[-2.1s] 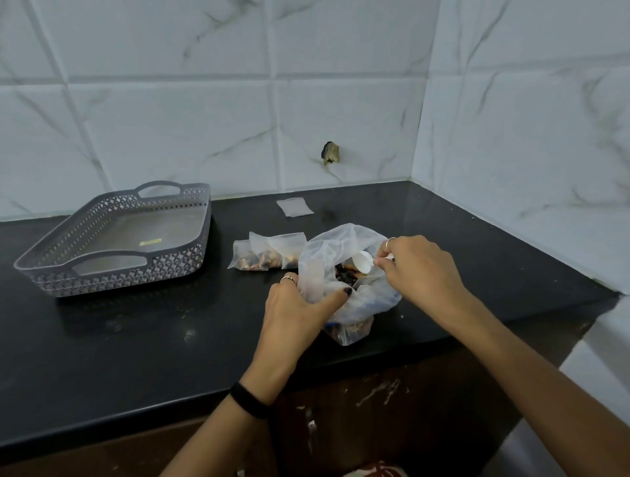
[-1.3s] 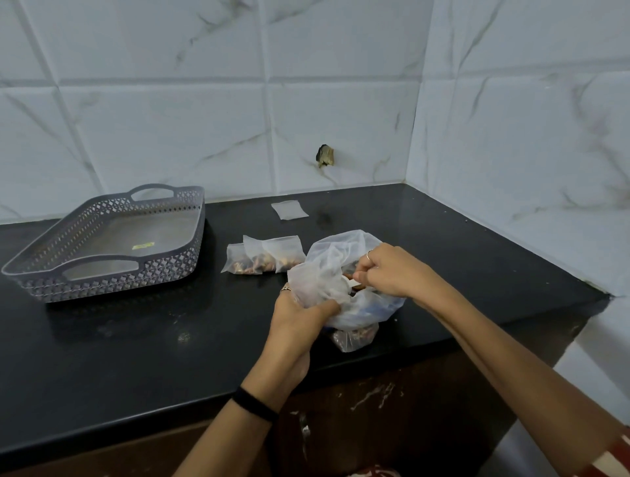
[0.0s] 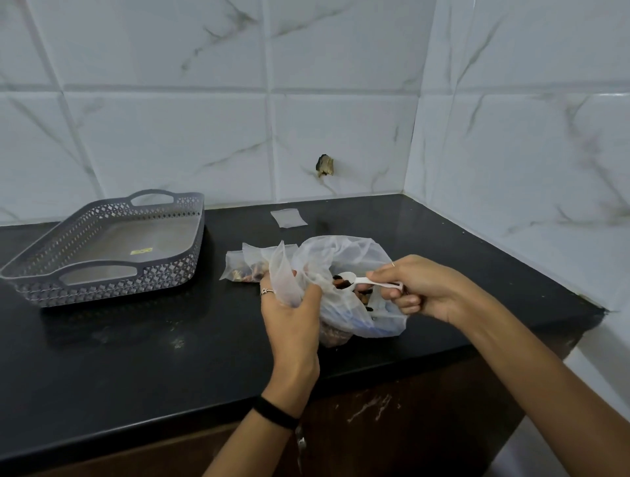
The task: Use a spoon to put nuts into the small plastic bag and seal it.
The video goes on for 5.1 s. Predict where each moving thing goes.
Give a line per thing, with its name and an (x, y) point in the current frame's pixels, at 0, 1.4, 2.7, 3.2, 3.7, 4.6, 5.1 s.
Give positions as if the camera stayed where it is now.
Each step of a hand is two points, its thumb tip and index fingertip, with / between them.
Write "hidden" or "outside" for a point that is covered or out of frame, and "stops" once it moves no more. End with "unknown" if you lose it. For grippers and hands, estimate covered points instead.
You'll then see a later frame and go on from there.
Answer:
white plastic spoon: (362, 281) (312, 281) (289, 281) (286, 291) (298, 277) (366, 282) (356, 293)
large plastic bag of nuts: (349, 286) (327, 300) stops
small clear zip bag: (286, 280) (279, 299) (277, 300) (274, 300) (285, 299) (290, 314) (294, 321)
left hand: (317, 284)/(293, 261) (303, 305)/(272, 279) (299, 297)/(277, 274) (303, 299)/(285, 277) (309, 299)/(292, 279) (316, 313)/(286, 306) (317, 327)/(287, 313)
right hand: (367, 277)/(361, 294) (319, 272)/(311, 291) (310, 282)/(301, 274) (313, 282)/(305, 277) (317, 279)/(309, 269) (365, 283)/(355, 273) (365, 283)/(357, 289)

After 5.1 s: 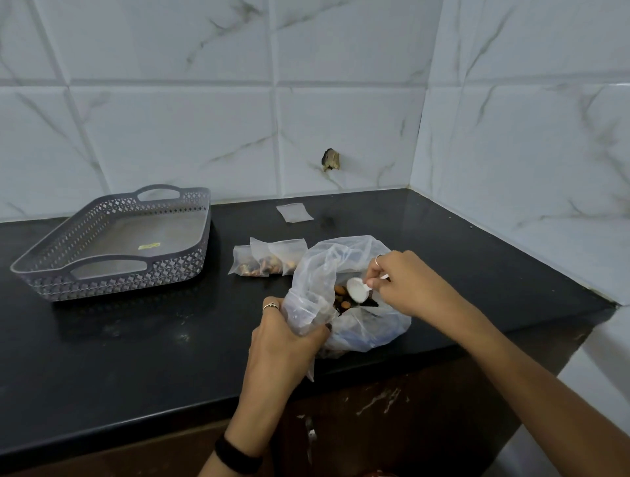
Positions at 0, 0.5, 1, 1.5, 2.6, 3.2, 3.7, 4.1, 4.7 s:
white plastic spoon: (365, 287) (357, 283) (373, 295) (347, 288) (317, 292) (340, 286) (330, 265) (275, 283) (244, 300)
large plastic bag of nuts: (348, 295) (348, 295) (351, 285) (327, 283) (314, 284) (315, 289) (311, 265) stops
small clear zip bag: (304, 315) (300, 315) (297, 290) (267, 287) (234, 290) (241, 292) (247, 302) (243, 308) (239, 317)
left hand: (327, 320)/(297, 307) (322, 316)/(294, 305) (324, 292)/(303, 269) (283, 289)/(272, 265) (274, 291)/(264, 268) (271, 295)/(256, 271) (277, 302)/(255, 276) (277, 304)/(248, 278) (268, 310)/(242, 291)
right hand: (374, 277)/(366, 283) (360, 283)/(352, 288) (377, 292)/(368, 298) (357, 282)/(349, 289) (320, 287)/(309, 295) (350, 283)/(336, 285) (341, 263)/(322, 264) (290, 276)/(274, 281) (257, 299)/(240, 298)

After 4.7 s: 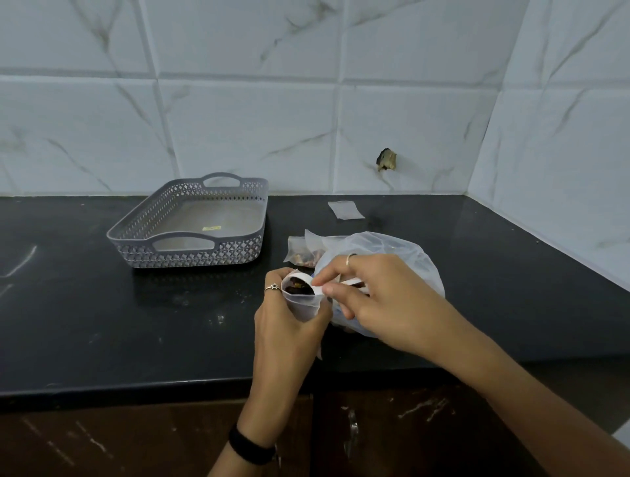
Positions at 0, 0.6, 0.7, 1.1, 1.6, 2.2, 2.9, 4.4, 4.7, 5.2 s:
white plastic spoon: (312, 286) (288, 284) (291, 285) (335, 234) (319, 267) (380, 217) hidden (388, 293) stops
large plastic bag of nuts: (389, 264) (389, 264) (389, 264) (389, 264) (389, 264) (389, 264) (389, 264) (399, 289) (399, 297) (390, 300)
small clear zip bag: (302, 302) (289, 304) (290, 303) (298, 297) (307, 303) (318, 308) (322, 314) (325, 286) (317, 292) (311, 296)
left hand: (329, 299)/(306, 278) (324, 299)/(298, 275) (328, 294)/(300, 273) (336, 294)/(307, 271) (341, 298)/(315, 275) (340, 320)/(325, 298) (349, 325)/(339, 298) (348, 297)/(346, 272) (342, 303)/(335, 277) (334, 306)/(326, 278)
right hand: (325, 287)/(309, 284) (320, 302)/(298, 295) (313, 292)/(296, 288) (352, 251)/(326, 255) (311, 287)/(313, 284) (397, 242)/(372, 228) (404, 284)/(388, 271) (391, 290)/(378, 287) (407, 296)/(391, 293) (406, 295)/(386, 292)

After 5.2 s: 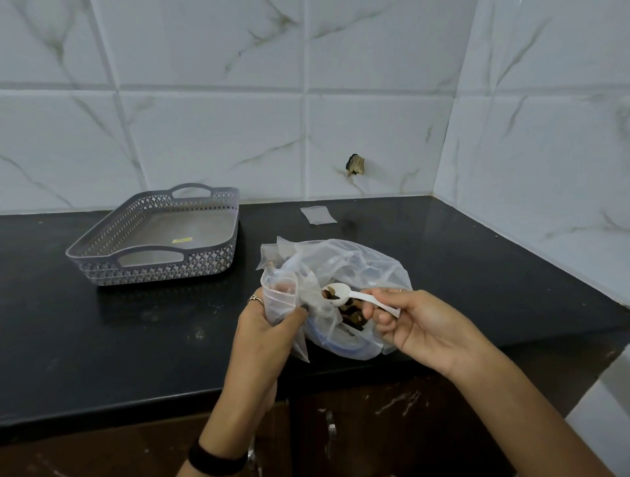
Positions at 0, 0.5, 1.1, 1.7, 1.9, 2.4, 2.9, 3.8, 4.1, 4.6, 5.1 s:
white plastic spoon: (357, 296) (333, 267) (289, 291) (392, 288) (393, 294) (381, 279) stops
large plastic bag of nuts: (350, 299) (364, 272) stops
small clear zip bag: (282, 301) (283, 310) (283, 309) (307, 303) (319, 299) (324, 296) (292, 308) (288, 331) (294, 330) (272, 337) (246, 326)
left hand: (304, 310)/(296, 283) (317, 311)/(298, 289) (316, 311)/(296, 288) (334, 308)/(313, 289) (342, 305)/(321, 284) (344, 300)/(325, 277) (313, 315)/(299, 296) (296, 346)/(303, 320) (277, 314)/(291, 317) (264, 315)/(274, 321) (250, 306)/(259, 301)
right hand: (372, 294)/(354, 292) (354, 263)/(338, 266) (332, 327)/(305, 304) (414, 288)/(402, 288) (400, 294)/(396, 295) (385, 278)/(385, 277) (320, 314)/(318, 290) (312, 292)/(303, 277) (309, 293)/(303, 278) (284, 316)/(284, 321) (262, 300)/(259, 304)

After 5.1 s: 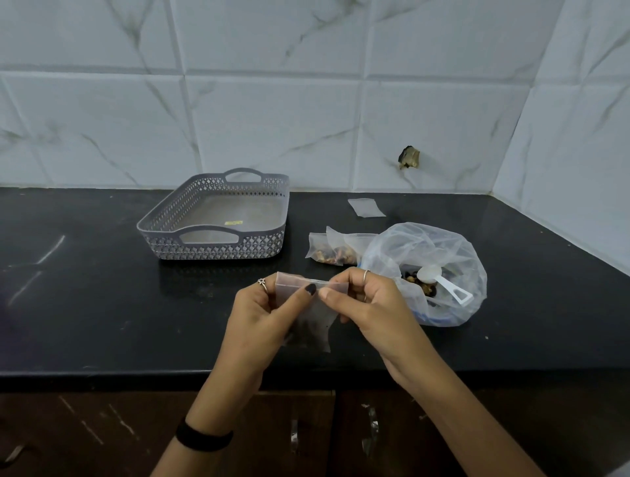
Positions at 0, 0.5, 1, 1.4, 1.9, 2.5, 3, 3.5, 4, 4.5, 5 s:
small clear zip bag: (308, 314) (300, 308) (327, 249) (329, 252) (324, 254) (323, 259) stops
small clear zip bag: (366, 208) (366, 208) (366, 208) (366, 208) (366, 208) (366, 208) (363, 206) (356, 204) (348, 196) (320, 258) (336, 275)
left hand: (310, 294)/(317, 289) (302, 283)/(307, 280) (321, 227)/(322, 228) (328, 241)/(325, 238) (312, 248)/(302, 227) (291, 245)/(299, 226) (304, 232)/(313, 220) (309, 237)/(318, 228) (319, 227)/(320, 220) (346, 248)/(340, 230) (371, 292)/(362, 252)
right hand: (321, 289)/(317, 292) (315, 278)/(317, 291) (315, 274)/(339, 245) (334, 294)/(340, 257) (326, 299)/(329, 263) (373, 188)/(375, 191) (359, 208)/(368, 198) (367, 207)/(369, 205) (370, 193)/(370, 198) (332, 306)/(326, 291) (359, 282)/(346, 258)

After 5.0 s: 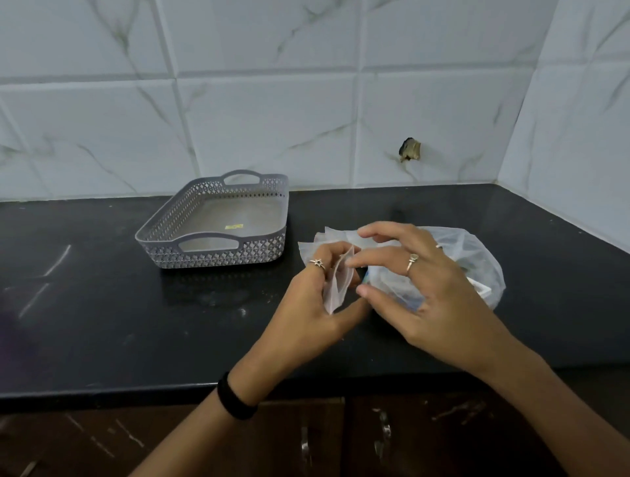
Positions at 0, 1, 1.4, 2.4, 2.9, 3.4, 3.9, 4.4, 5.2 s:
white plastic spoon: (475, 285) (475, 285) (475, 285) (465, 278) (457, 284) (465, 291) (462, 294) (453, 293) (469, 286)
large plastic bag of nuts: (443, 266) (443, 266) (443, 266) (436, 276) (438, 278) (461, 271) (452, 274) (441, 280) (429, 284)
small clear zip bag: (339, 280) (376, 311) (397, 326) (383, 299) (384, 299) (402, 281) (381, 278) (371, 288) (358, 288)
left hand: (375, 297)/(364, 255) (412, 336)/(409, 291) (429, 336)/(420, 312) (414, 295)/(405, 280) (415, 294)/(404, 280) (431, 269)/(429, 256) (417, 266)/(410, 255) (404, 277)/(397, 263) (386, 292)/(372, 269)
right hand: (362, 288)/(348, 264) (396, 331)/(390, 339) (455, 287)/(442, 284) (472, 279)/(460, 276) (472, 275)/(456, 278) (477, 288)/(463, 288) (474, 295)/(456, 292) (467, 292)/(450, 291) (498, 291)/(474, 287)

